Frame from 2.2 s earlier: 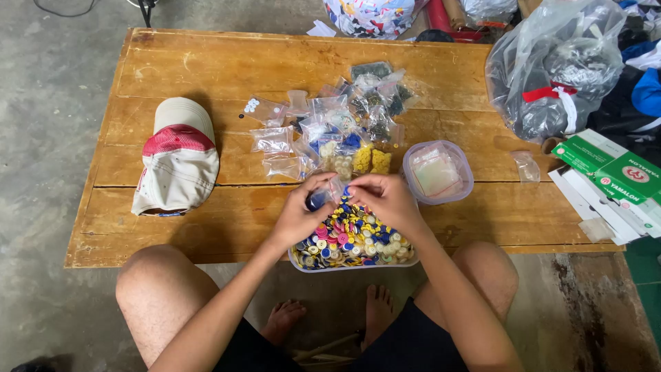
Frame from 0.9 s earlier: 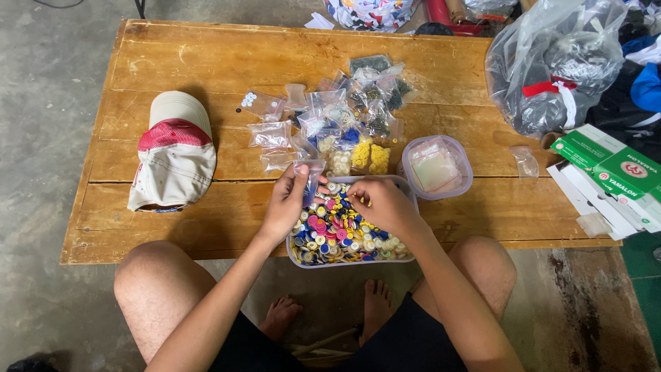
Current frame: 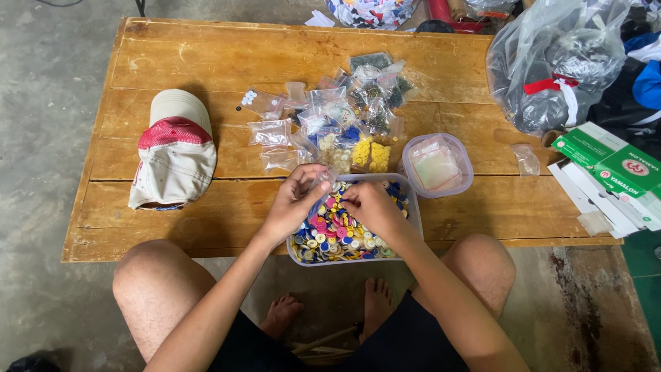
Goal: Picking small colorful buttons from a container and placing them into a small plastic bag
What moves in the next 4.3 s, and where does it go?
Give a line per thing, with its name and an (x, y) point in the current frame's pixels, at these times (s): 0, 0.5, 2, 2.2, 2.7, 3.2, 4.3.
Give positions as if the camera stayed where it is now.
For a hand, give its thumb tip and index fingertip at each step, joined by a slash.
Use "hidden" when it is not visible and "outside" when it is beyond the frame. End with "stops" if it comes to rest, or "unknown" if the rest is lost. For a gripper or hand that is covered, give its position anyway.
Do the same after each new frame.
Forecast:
left hand: (326, 183)/(324, 167) (345, 201)/(338, 174) (340, 205)/(336, 180) (339, 201)/(336, 182) (329, 187)/(322, 165) (332, 188)/(320, 167) (314, 168)/(322, 175)
right hand: (344, 205)/(342, 198) (342, 185)/(339, 179) (344, 184)/(340, 185) (348, 184)/(348, 181) (352, 191)/(355, 189) (351, 198)/(352, 196) (354, 201)/(349, 198)

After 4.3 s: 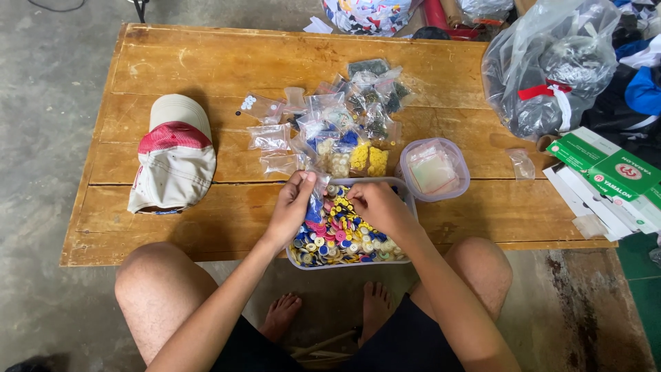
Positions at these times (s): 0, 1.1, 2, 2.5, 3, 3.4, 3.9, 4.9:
small clear zip bag of blue buttons: (315, 199) (311, 194) (334, 213) (338, 216) (336, 213) (332, 203) (327, 204) (321, 195)
left hand: (313, 172)/(321, 179) (311, 176)/(325, 181) (344, 230)/(345, 206) (338, 229)/(343, 206) (343, 226)/(346, 205) (350, 214)/(344, 194) (348, 209)/(346, 191) (337, 196)/(335, 192)
right hand: (352, 204)/(348, 201) (353, 197)/(348, 192) (356, 212)/(356, 208) (357, 229)/(357, 224) (353, 219)/(354, 216) (345, 199)/(342, 192) (344, 199)/(337, 191) (355, 206)/(358, 199)

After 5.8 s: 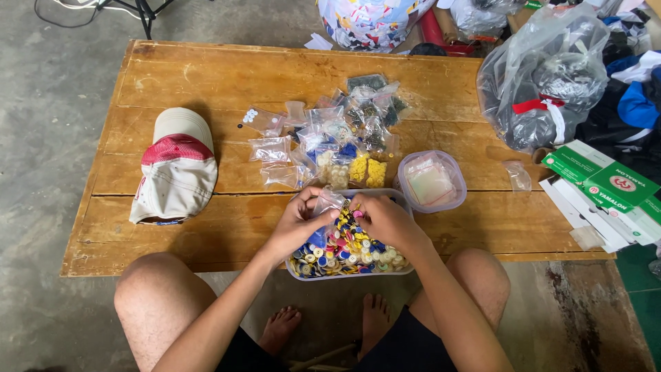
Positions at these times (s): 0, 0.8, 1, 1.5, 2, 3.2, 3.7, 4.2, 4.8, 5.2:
small clear zip bag of blue buttons: (323, 214) (319, 211) (325, 213) (323, 212) (319, 205) (323, 206) (313, 203) (331, 214) (332, 214) (341, 225)
left hand: (339, 213)/(334, 197) (312, 191)/(338, 193) (327, 197)/(339, 189) (333, 203)/(335, 195) (330, 199)/(327, 192) (310, 190)/(335, 188) (335, 213)/(324, 198) (335, 232)/(330, 211) (337, 229)/(335, 207) (343, 238)/(346, 216)
right hand: (359, 220)/(354, 209) (351, 236)/(358, 221) (356, 227)/(358, 223) (354, 212)/(350, 210) (355, 195)/(350, 188) (357, 189)/(353, 183) (363, 224)/(361, 217) (358, 225)/(360, 220) (382, 231)/(383, 230) (387, 244)/(389, 247)

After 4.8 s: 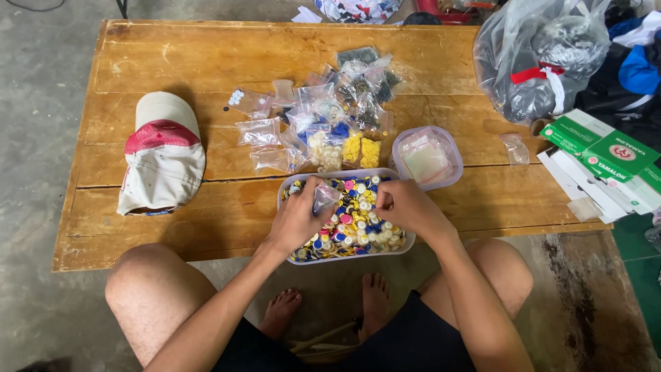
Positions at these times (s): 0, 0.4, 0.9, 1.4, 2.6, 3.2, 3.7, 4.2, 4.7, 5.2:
small clear zip bag of blue buttons: (324, 197) (334, 208) (328, 202) (324, 200) (314, 193) (317, 195) (315, 196) (309, 196) (305, 188) (298, 184)
small blue button: hidden hidden hidden (352, 192) (326, 185) (323, 188) hidden hidden hidden hidden
left hand: (330, 212)/(327, 189) (336, 221)/(339, 198) (334, 215)/(334, 194) (338, 210)/(337, 199) (333, 198)/(326, 197) (334, 201)/(329, 201) (331, 197)/(330, 194) (319, 183)/(327, 196) (285, 171)/(314, 169) (286, 163)/(309, 158)
right hand: (377, 212)/(378, 211) (382, 225)/(384, 227) (372, 225)/(383, 227) (358, 196)/(354, 188) (333, 187)/(325, 178) (332, 189)/(319, 178) (330, 195)/(321, 185) (345, 178)/(341, 173) (340, 202)/(341, 193) (348, 190)/(337, 180)

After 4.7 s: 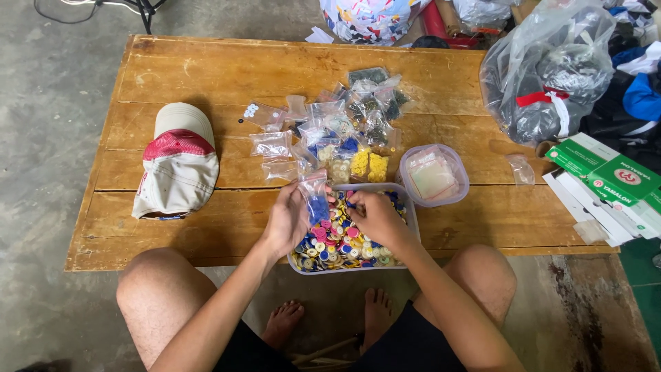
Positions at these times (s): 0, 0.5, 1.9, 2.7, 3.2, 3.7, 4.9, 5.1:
small clear zip bag of blue buttons: (315, 198) (309, 194) (327, 208) (322, 197) (318, 197) (321, 197) (324, 199) (327, 199)
left hand: (297, 181)/(325, 180) (299, 173)/(320, 169) (344, 213)/(339, 187) (334, 196)/(330, 186) (330, 189)/(327, 188) (333, 197)/(326, 193) (340, 205)/(331, 203) (339, 204)/(330, 201)
right hand: (348, 213)/(349, 204) (357, 202)/(346, 192) (344, 199)/(339, 195) (366, 199)/(362, 195) (361, 203)/(359, 201) (351, 205)/(348, 200) (353, 193)/(354, 182) (351, 191)/(351, 182)

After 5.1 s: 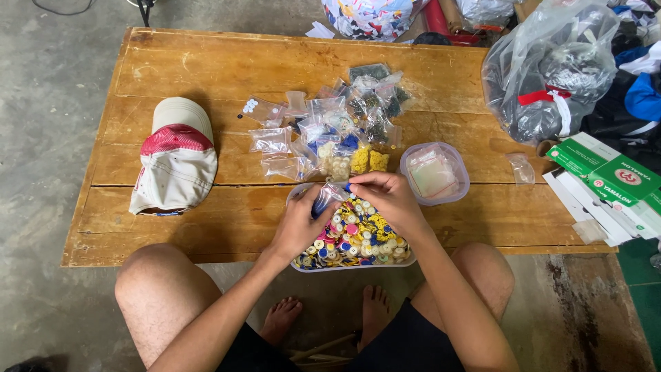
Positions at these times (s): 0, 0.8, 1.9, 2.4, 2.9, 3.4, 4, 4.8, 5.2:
small blue button: (346, 187) (363, 184) (359, 185) hidden hidden hidden hidden hidden hidden
left hand: (339, 202)/(330, 199) (327, 189)/(329, 192) (343, 209)/(333, 206) (342, 203)/(335, 208) (345, 206)/(328, 199) (341, 202)/(325, 196) (345, 206)/(329, 199) (338, 206)/(334, 195) (338, 209)/(335, 199)
right hand: (351, 189)/(351, 180) (358, 189)/(350, 176) (362, 189)/(360, 176) (358, 186)/(353, 179) (374, 214)/(369, 212) (372, 216)/(372, 208) (368, 215)/(370, 213) (345, 209)/(344, 200) (342, 214)/(341, 204)

